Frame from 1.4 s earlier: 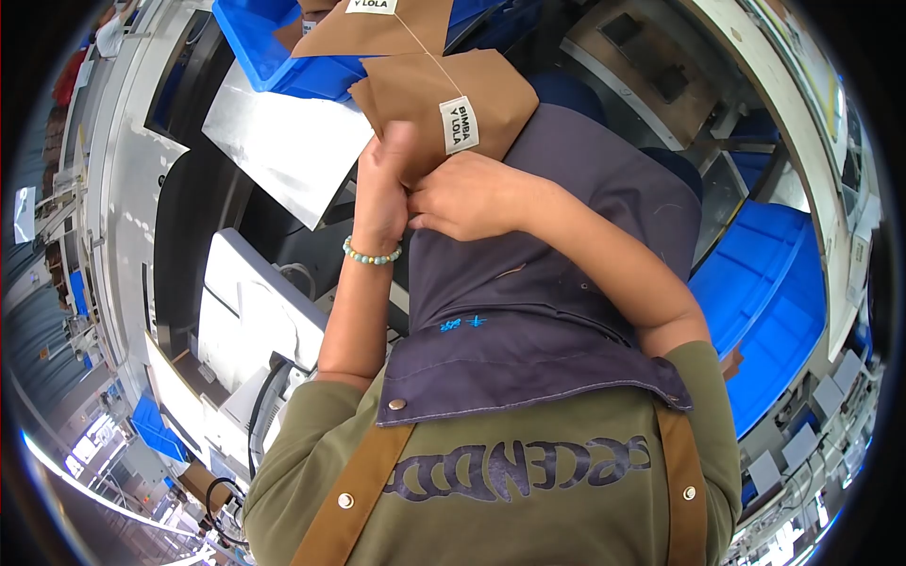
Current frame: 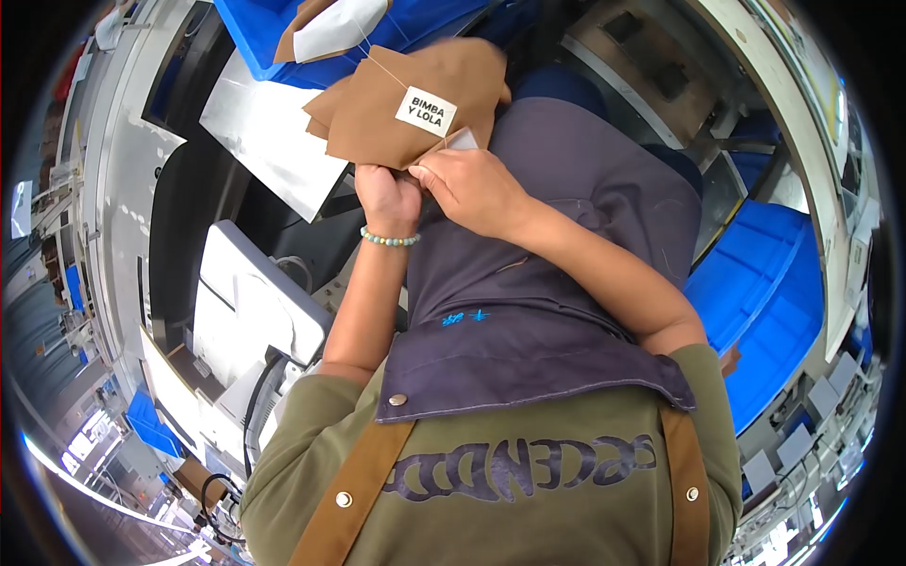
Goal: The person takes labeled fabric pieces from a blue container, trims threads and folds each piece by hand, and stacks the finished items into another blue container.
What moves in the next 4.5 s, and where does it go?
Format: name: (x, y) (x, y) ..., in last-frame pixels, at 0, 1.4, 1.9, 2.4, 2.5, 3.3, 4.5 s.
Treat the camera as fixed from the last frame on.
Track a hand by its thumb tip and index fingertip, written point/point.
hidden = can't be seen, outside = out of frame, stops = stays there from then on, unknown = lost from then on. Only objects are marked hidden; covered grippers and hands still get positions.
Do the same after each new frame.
stack of brown labeled fabric pieces: (396, 116) (359, 167) (445, 103) (441, 120) (431, 119) (389, 155) (392, 153)
brown labeled fabric piece: (334, 28) (471, 60) (458, 95) (446, 110) (438, 109) hidden hidden
brown labeled fabric piece: hidden (395, 32) (395, 32) (395, 32) (395, 32) (449, 70) (397, 69)
left hand: (367, 136)/(380, 119) (322, 149)/(318, 148) (425, 110)/(438, 105) (391, 108)/(421, 100) (404, 113)/(417, 104) (368, 155)/(365, 154) (361, 129)/(369, 118)
right hand: (421, 169)/(424, 175) (480, 118)/(495, 117) (445, 206)/(442, 197) (448, 162)/(434, 133) (435, 173)/(419, 147) (467, 132)/(471, 126) (454, 96)/(428, 122)

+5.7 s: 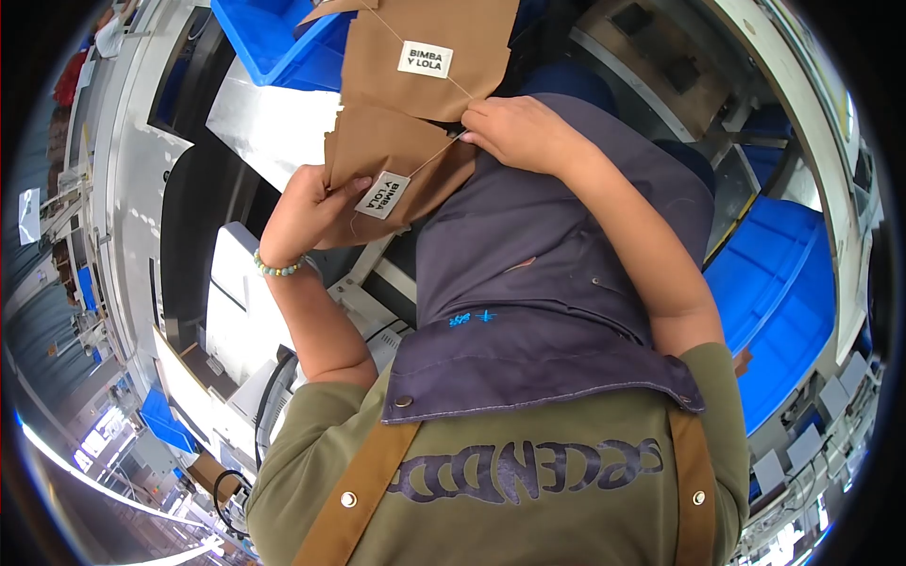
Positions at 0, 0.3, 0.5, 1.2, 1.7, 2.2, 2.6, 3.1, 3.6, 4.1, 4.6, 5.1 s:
stack of brown labeled fabric pieces: (389, 170) (383, 141) (409, 127) (432, 163) (390, 152) (386, 145) (417, 103) (389, 114) (373, 177) (373, 137) (405, 118) (402, 173)
brown labeled fabric piece: (425, 57) (444, 48) (408, 102) (432, 163) hidden hidden hidden hidden hidden hidden hidden hidden
brown labeled fabric piece: hidden hidden (346, 17) (346, 17) (468, 46) (430, 43) (410, 84) (400, 117) hidden hidden hidden hidden
brown labeled fabric piece: hidden hidden hidden hidden hidden hidden (321, 10) (321, 10) (442, 35) (455, 34) (414, 116) hidden
brown labeled fabric piece: hidden hidden hidden hidden hidden hidden hidden hidden hidden hidden (357, 25) (406, 65)
left hand: (368, 181)/(366, 180) (358, 132)/(361, 133) (379, 133)/(394, 122) (407, 171)/(404, 165) (344, 153)/(339, 155) (349, 152)/(350, 144) (371, 134)/(388, 118) (364, 119)/(372, 111) (342, 178)/(336, 180) (353, 141)/(357, 141) (386, 125)/(379, 116) (385, 156)/(379, 150)
right hand: (468, 132)/(473, 124) (468, 90)/(469, 94) (436, 163)/(443, 170) (432, 104)/(419, 112) (475, 80)/(488, 83) (494, 30)/(473, 54) (421, 143)/(421, 159) (459, 56)/(429, 76) (453, 112)/(466, 106) (476, 75)/(469, 94) (417, 179)/(427, 184) (426, 124)/(431, 137)

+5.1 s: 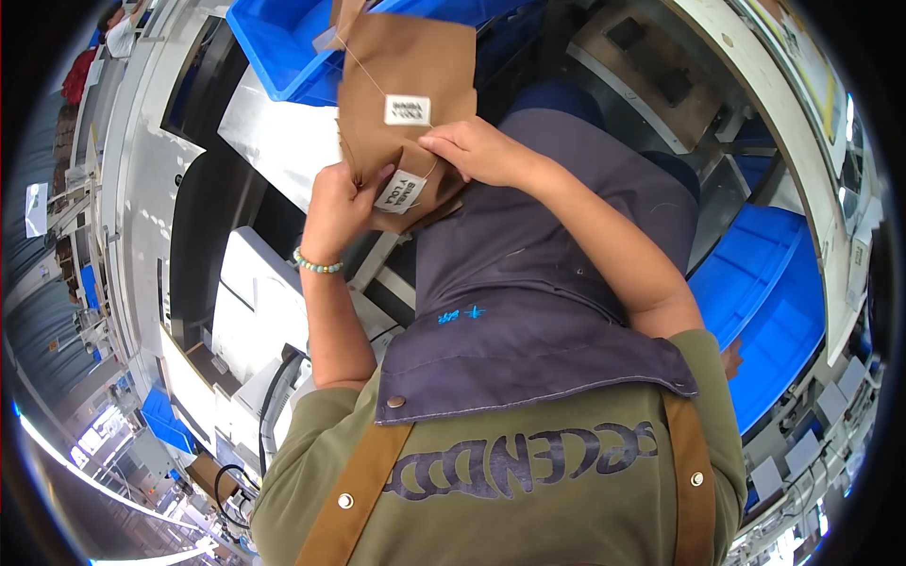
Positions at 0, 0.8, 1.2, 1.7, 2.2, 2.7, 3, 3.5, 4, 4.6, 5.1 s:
stack of brown labeled fabric pieces: (403, 187) (388, 177) (404, 160) (401, 149) (398, 203) (377, 170) (414, 147) (399, 147) (388, 183) (380, 161) (409, 142)
brown labeled fabric piece: (408, 88) (454, 96) (417, 112) (401, 145) hidden hidden hidden hidden hidden hidden hidden
brown labeled fabric piece: hidden (345, 41) (345, 41) (345, 41) (389, 81) (453, 75) (409, 129) (405, 148) hidden hidden hidden
brown labeled fabric piece: hidden hidden hidden hidden hidden hidden hidden (336, 50) (432, 98) (439, 95) (411, 134)
left hand: (389, 172)/(384, 166) (366, 171)/(351, 181) (373, 153)/(386, 142) (372, 143)/(375, 136) (385, 213)/(375, 217) (356, 163)/(347, 172) (379, 161)/(389, 150) (384, 149)/(382, 139) (360, 194)/(348, 193) (369, 153)/(373, 153) (379, 163)/(392, 149)
right hand: (424, 143)/(429, 154) (467, 127)/(477, 124) (426, 171)/(426, 177) (432, 186)/(431, 185) (422, 156)/(426, 158) (465, 88)/(470, 96) (428, 171)/(434, 191) (451, 117)/(432, 125) (463, 159)/(478, 159) (442, 139)/(446, 148) (419, 189)/(436, 208)

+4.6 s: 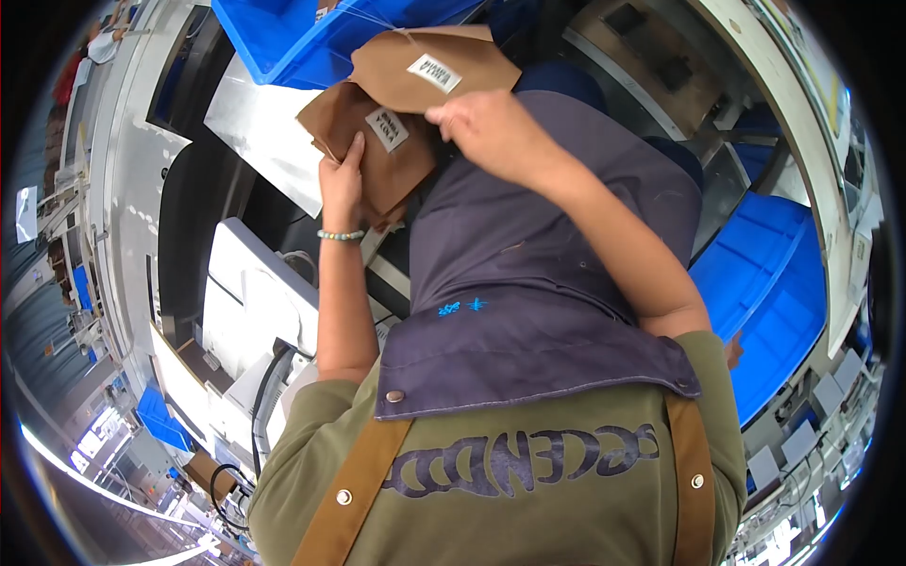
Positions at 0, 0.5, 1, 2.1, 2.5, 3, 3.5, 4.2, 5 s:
stack of brown labeled fabric pieces: (371, 144) (401, 123) (382, 126) (522, 74) (764, 403) (730, 359) stops
stack of brown labeled fabric pieces: hidden hidden hidden hidden (438, 78) (427, 76) (422, 75) (420, 69) (449, 116)
brown labeled fabric piece: (433, 71) (403, 113) (385, 126) hidden hidden hidden hidden hidden hidden
left hand: (358, 135)/(363, 136) (369, 145)/(383, 131) (361, 130)/(368, 125) (463, 71)/(456, 33) (786, 399)/(789, 389) (698, 519)/(724, 507) (628, 530)/(647, 511) (428, 105)/(433, 104) (450, 146)/(447, 118)
right hand: (438, 116)/(442, 126) (413, 171)/(430, 191) (419, 113)/(412, 122) (470, 120)/(465, 132) (450, 134)/(456, 130) (444, 137)/(447, 131) (441, 135)/(455, 137) (447, 126)/(463, 129) (507, 60)/(476, 69)

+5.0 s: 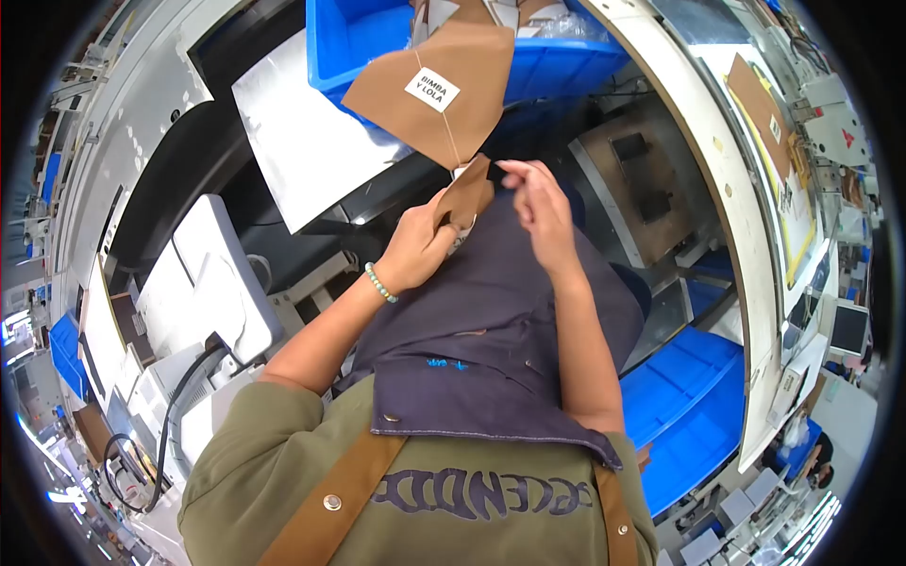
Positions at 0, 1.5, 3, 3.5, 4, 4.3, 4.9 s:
stack of brown labeled fabric pieces: (464, 201) (411, 234) (423, 206) (406, 238) (397, 203) (443, 186) (446, 212)
brown labeled fabric piece: (432, 89) (478, 171) hidden hidden hidden hidden hidden
brown labeled fabric piece: hidden hidden (440, 81) (466, 134) (469, 161) (447, 171) hidden
left hand: (455, 227)/(461, 202) (424, 210)/(431, 195) (414, 198)/(416, 192) (403, 243)/(404, 237) (397, 186)/(402, 187) (400, 179)/(420, 163) (442, 242)/(444, 221)
right hand: (534, 175)/(504, 171) (477, 224)/(487, 217) (527, 196)/(501, 198) (467, 231)/(471, 226) (461, 236)/(456, 241) (439, 250)/(436, 258) (500, 185)/(468, 178)

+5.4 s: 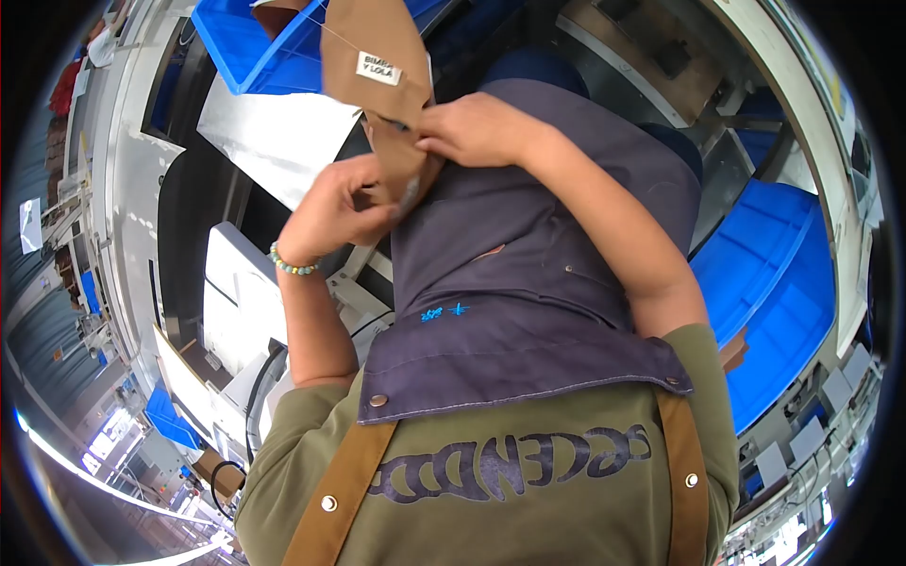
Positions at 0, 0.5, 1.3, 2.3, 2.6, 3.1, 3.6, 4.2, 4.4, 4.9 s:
stack of brown labeled fabric pieces: (401, 170) (387, 156) (373, 141) (371, 100) (382, 167) (365, 170) (392, 114) (412, 115) (404, 114) (368, 145)
brown labeled fabric piece: (375, 64) (409, 46) (366, 96) (371, 98) hidden hidden hidden hidden hidden hidden
brown labeled fabric piece: hidden hidden hidden (292, 16) (292, 16) (410, 41) (421, 104) (421, 111) (410, 105) hidden
left hand: (387, 205)/(378, 191) (344, 182)/(348, 169) (356, 133)/(374, 117) (338, 109)/(341, 100) (371, 169)/(372, 164) (342, 174)/(342, 174) (378, 111)/(389, 102) (388, 112)/(405, 103) (359, 123)/(390, 106) (349, 157)/(351, 147)
right hand: (423, 143)/(430, 134) (446, 114)/(449, 110) (408, 141)/(397, 156) (419, 140)/(404, 149) (429, 89)/(405, 97) (436, 129)/(444, 123) (422, 206)/(425, 203) (455, 120)/(451, 101) (408, 172)/(396, 140) (435, 78)/(407, 78)

